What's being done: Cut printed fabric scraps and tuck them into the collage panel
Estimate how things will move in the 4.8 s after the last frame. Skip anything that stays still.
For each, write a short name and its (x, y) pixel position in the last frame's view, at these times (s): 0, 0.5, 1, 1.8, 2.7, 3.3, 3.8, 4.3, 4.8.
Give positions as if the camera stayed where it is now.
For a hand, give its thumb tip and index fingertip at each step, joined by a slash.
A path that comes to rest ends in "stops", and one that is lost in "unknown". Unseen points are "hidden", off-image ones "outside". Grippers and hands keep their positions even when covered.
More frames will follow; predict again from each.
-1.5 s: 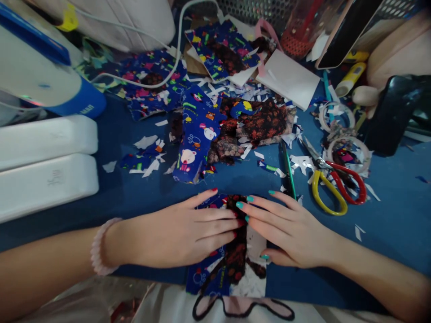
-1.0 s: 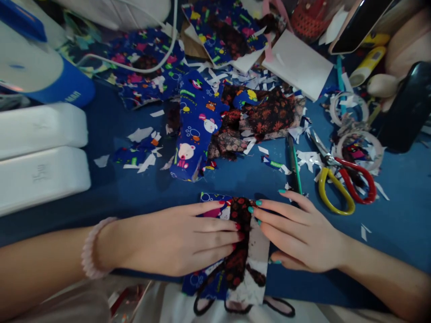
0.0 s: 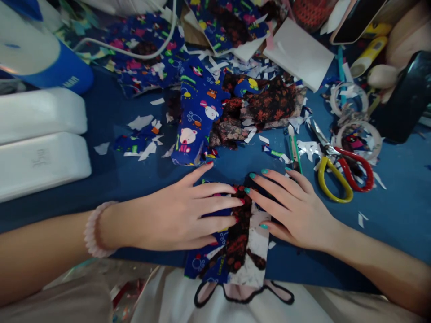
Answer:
fabric collage panel: (228, 234) (228, 233) (227, 211) stops
left hand: (220, 239)/(233, 223) (219, 238)/(236, 224) (214, 210)/(231, 202) (212, 226)/(220, 230) (216, 229)/(224, 228) (219, 226)/(225, 229) (218, 227)/(227, 230) (214, 227)/(225, 229) (210, 230)/(226, 234)
right hand: (261, 218)/(247, 195) (261, 215)/(250, 187) (262, 231)/(245, 216) (269, 265)/(253, 238) (264, 240)/(246, 211) (275, 234)/(257, 205) (284, 185)/(275, 165) (289, 185)/(273, 180) (290, 189)/(275, 187)

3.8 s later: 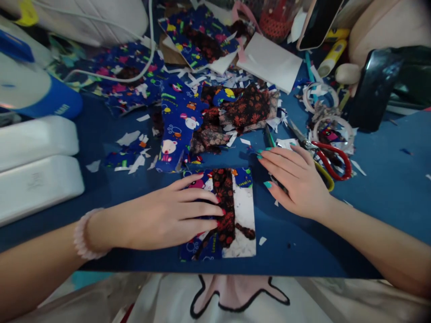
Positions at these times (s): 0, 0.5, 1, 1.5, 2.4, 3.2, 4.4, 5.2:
red and yellow scissors: (317, 153) (317, 153) (317, 153) (317, 153) (317, 153) (313, 152) (312, 139) hidden
blue bear-print fabric strip: (181, 123) (181, 123) (181, 123) (177, 122) (183, 74) (211, 101) (214, 116) outside
left hand: (206, 228)/(217, 231) (203, 228)/(215, 230) (200, 231)/(217, 234) (180, 170)/(191, 150) (157, 83)/(171, 65) (195, 120)/(193, 116) (207, 138)/(221, 127) (228, 73)/(242, 116)
right hand: (267, 181)/(258, 164) (271, 182)/(255, 178) (273, 185)/(260, 185) (272, 184)/(263, 178) (289, 166)/(291, 169) (314, 156)/(318, 150) (278, 156)/(297, 143) unknown

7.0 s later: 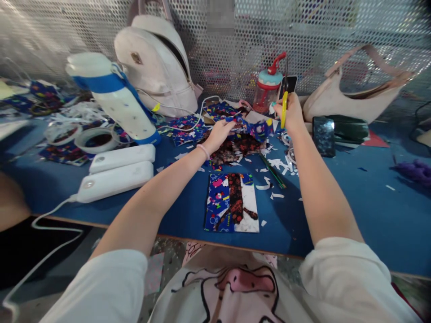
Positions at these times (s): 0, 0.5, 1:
red and yellow scissors: (285, 97) (258, 119) (255, 125)
blue bear-print fabric strip: (252, 127) (239, 122) (235, 124)
left hand: (236, 122)/(237, 128) (222, 112)/(233, 115) (225, 112)/(232, 116)
right hand: (267, 102)/(281, 101) (240, 114)/(251, 126) (238, 124)/(251, 129)

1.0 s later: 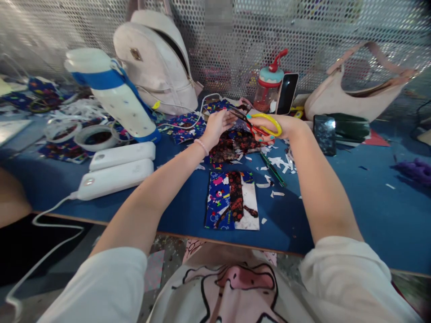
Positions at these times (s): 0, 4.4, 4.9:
red and yellow scissors: (256, 123) hidden (246, 131)
blue bear-print fabric strip: (236, 122) (227, 117) (225, 114)
left hand: (226, 109)/(233, 114) (231, 115)/(223, 126) (230, 113)/(223, 125)

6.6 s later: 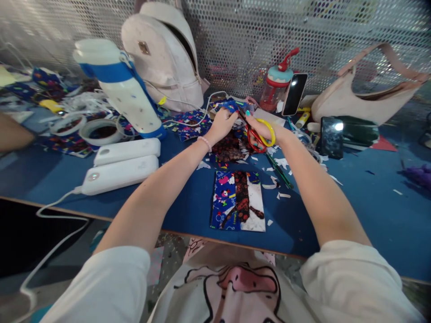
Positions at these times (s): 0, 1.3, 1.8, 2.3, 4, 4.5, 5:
left hand: (239, 111)/(233, 121) (239, 113)/(237, 121) (238, 112)/(237, 119) (238, 113)/(236, 120) (242, 120)/(231, 127) unknown

